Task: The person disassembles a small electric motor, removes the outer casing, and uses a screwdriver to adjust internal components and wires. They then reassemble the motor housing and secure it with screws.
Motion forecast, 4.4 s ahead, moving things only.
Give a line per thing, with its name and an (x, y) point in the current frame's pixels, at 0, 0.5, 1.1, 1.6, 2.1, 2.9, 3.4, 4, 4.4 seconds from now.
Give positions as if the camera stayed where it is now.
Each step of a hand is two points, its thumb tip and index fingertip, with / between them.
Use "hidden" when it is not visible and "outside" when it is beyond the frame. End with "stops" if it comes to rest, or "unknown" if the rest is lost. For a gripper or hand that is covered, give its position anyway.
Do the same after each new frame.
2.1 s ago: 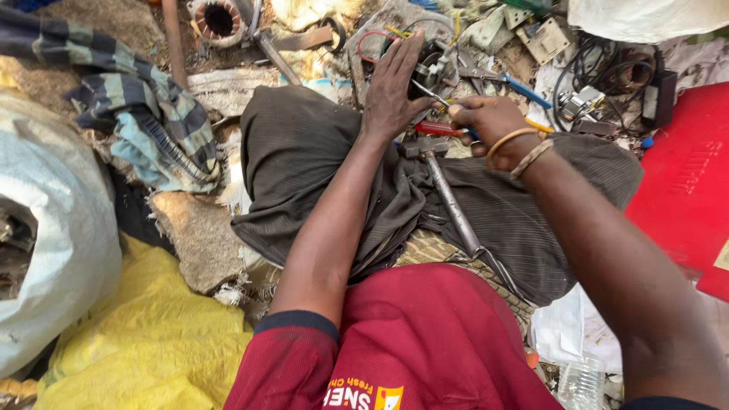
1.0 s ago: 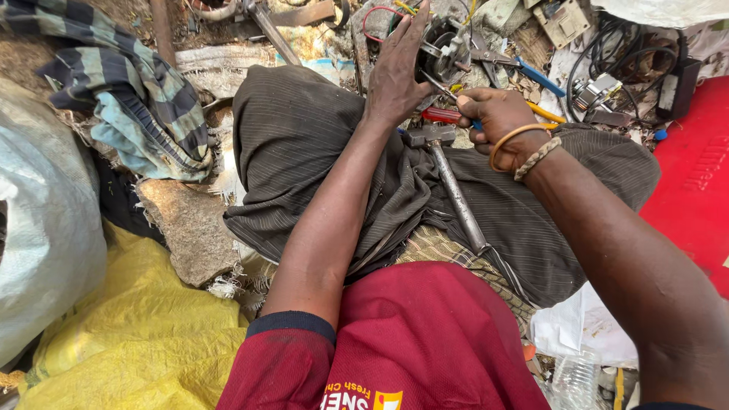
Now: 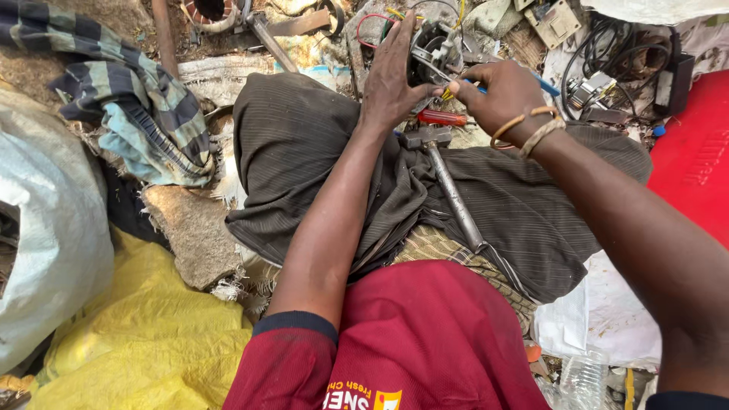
blue-handled screwdriver: (465, 85) (458, 112) (461, 101) (463, 92) (457, 94) (462, 88) (463, 92) (469, 91) (462, 95)
left hand: (449, 91)/outside (454, 91)/(416, 5) (444, 82)/(419, 7) (452, 88)/(423, 10) (435, 80)/(421, 11) (443, 90)/(420, 12) (445, 92)/(444, 86) (443, 89)/(438, 79) (444, 88)/(440, 85)
right hand: (439, 81)/(449, 84) (436, 110)/(448, 99) (443, 100)/(448, 78) (457, 111)/(456, 102) (454, 93)/(465, 89) (459, 93)/(461, 86) (453, 105)/(460, 97) (464, 101)/(458, 77) (461, 105)/(463, 77)

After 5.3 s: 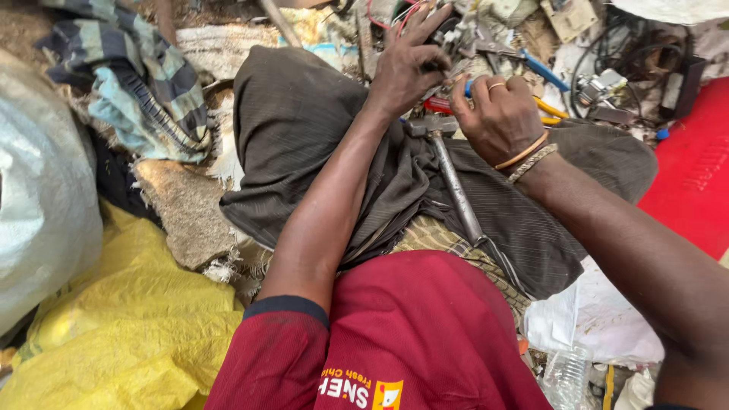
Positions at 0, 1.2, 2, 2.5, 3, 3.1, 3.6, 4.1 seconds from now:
blue-handled screwdriver: (468, 88) (478, 86) (477, 77) (471, 77) (481, 59) (478, 55) (476, 65) (472, 82)
small electric motor with wires: (449, 34) (443, 31) (441, 29) (442, 35) (432, 38) (432, 38) (432, 38) (432, 22)
left hand: (452, 76)/(447, 73) (455, 72)/(447, 69) (451, 69)/(445, 47) (439, 66)/(450, 7) (396, 221)/(395, 214) (385, 260)/(388, 250) (409, 90)/(402, 76) (431, 58)/outside
right hand: (466, 91)/(462, 72) (491, 84)/(505, 89) (480, 88)/(495, 82) (470, 60)/(483, 65) (476, 39)/(502, 52) (481, 38)/(502, 44) (470, 51)/(493, 54) (486, 75)/(493, 87)

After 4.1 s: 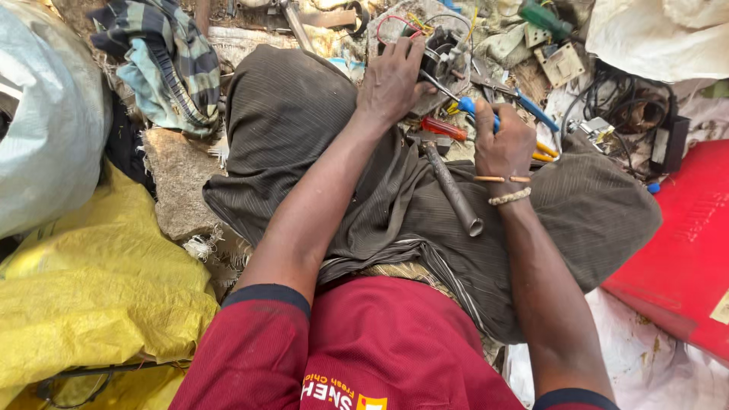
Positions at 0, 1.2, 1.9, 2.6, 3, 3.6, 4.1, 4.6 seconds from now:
right hand: (476, 95)/(485, 112) (474, 111)/(487, 109) (472, 114)/(475, 112) (472, 107)/(483, 106) (484, 112)/(490, 107) (471, 117)/(473, 111) (478, 115)/(474, 99) (473, 113)/(471, 96)

